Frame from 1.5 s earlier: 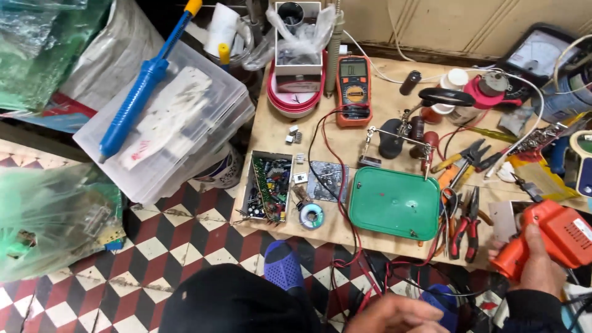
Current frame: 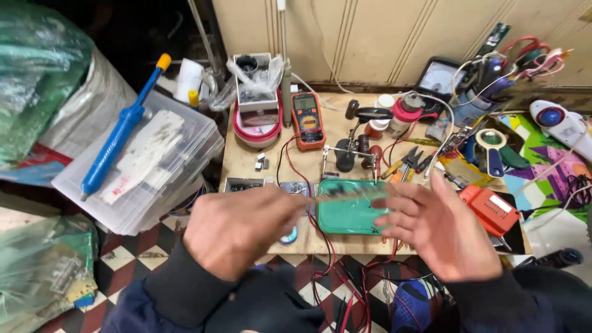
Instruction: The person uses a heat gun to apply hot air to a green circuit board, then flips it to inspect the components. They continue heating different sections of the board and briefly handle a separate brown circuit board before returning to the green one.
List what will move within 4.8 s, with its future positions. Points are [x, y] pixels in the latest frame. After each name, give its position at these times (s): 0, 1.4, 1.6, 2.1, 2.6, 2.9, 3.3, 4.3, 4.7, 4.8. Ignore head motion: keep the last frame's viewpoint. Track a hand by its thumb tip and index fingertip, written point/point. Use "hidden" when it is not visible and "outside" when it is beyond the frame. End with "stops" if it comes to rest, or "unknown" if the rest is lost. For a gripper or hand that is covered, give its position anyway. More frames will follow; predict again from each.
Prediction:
green and brown circuit board: [344, 195] [378, 175] [375, 174] [375, 176] [376, 175] [376, 175] [373, 174] [367, 156] [370, 156] [370, 150]
left hand: [297, 214]/[299, 206] [366, 136]/[364, 142] [361, 141]/[358, 143] [362, 163]/[363, 164] [364, 166]/[364, 163] [363, 167]/[362, 164] [364, 159]/[361, 162] [352, 140]/[353, 144] stops
right hand: [435, 178]/[384, 195] [380, 178]/[375, 166] [377, 177]/[374, 163] [378, 178]/[375, 161] [379, 176]/[372, 165] [378, 177]/[373, 165] [374, 179]/[370, 166] [373, 185]/[372, 156] [372, 183]/[370, 156] [372, 178]/[371, 149]

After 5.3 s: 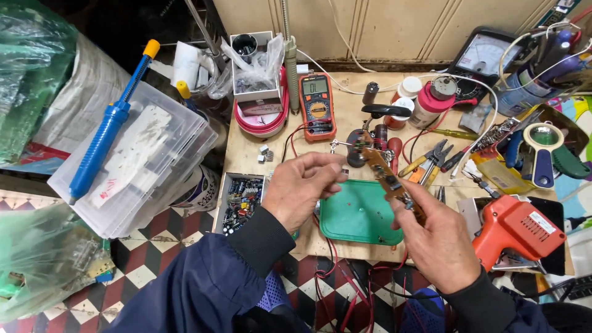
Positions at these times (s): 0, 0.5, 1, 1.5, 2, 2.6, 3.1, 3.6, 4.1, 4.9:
green and brown circuit board: [388, 180] [406, 233] [419, 243] [410, 243] [406, 244] [392, 235] [397, 234] [396, 232] [389, 235] [378, 238]
left hand: [340, 166]/[345, 162] [316, 239]/[330, 219] [324, 224]/[335, 199] [325, 211]/[330, 213] [346, 284]/[342, 288] [343, 287]/[345, 284] [333, 277]/[332, 262] [330, 275]/[332, 259] [321, 259]/[323, 245] [343, 224]/[345, 206]
right hand: [395, 206]/[392, 181] [407, 249]/[407, 235] [420, 262]/[410, 247] [418, 268]/[405, 252] [418, 274]/[401, 254] [394, 286]/[388, 246] [393, 286]/[398, 246] [394, 285]/[392, 246] [387, 281]/[383, 248] [376, 284]/[382, 248]

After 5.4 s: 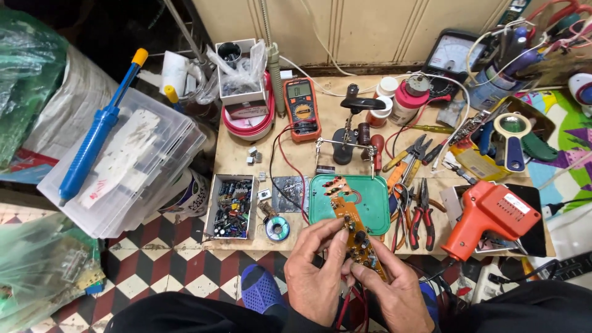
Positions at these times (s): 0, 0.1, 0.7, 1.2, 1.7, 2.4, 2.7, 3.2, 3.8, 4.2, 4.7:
green and brown circuit board: [353, 229] [348, 231] [344, 238] [345, 240] [343, 241] [342, 243] [342, 243] [342, 244] [345, 245] [347, 245] [349, 248]
left hand: [343, 236]/[343, 222] [337, 236]/[338, 223] [326, 231]/[329, 227] [336, 241]/[336, 225] [331, 240]/[338, 226] [330, 241]/[335, 227] [330, 241]/[335, 228] [331, 241]/[334, 230] [332, 241]/[331, 234] [335, 242]/[335, 233] [334, 243]/[338, 235]
right hand: [354, 264]/[354, 233] [352, 264]/[353, 233] [347, 267]/[345, 234] [363, 271]/[355, 236] [352, 270]/[355, 237] [348, 272]/[352, 237] [349, 274]/[352, 238] [350, 275]/[351, 239] [350, 276]/[352, 239] [352, 279]/[354, 242] [354, 284]/[357, 242]

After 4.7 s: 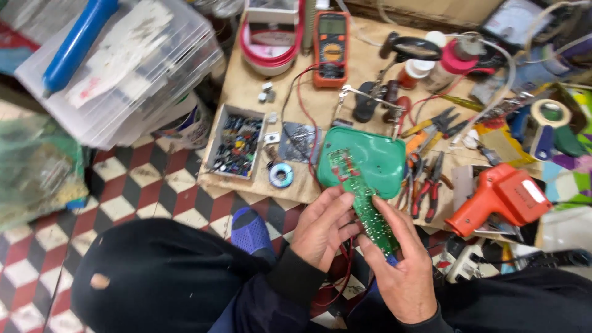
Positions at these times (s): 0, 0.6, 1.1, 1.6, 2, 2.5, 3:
green and brown circuit board: [364, 204] [377, 190] [361, 190] [359, 200] [353, 196] stops
orange soldering gun: [501, 197] [507, 196] [568, 216] [584, 221] [560, 197] stops
left hand: [348, 197]/[351, 190] [363, 184]/[373, 169] [347, 178]/[366, 175] [342, 179]/[367, 176] [336, 176]/[367, 181] stops
right hand: [363, 240]/[375, 199] [475, 205]/[472, 221] [501, 213]/[498, 219] [530, 208]/[529, 216] [514, 196]/[511, 208] stops

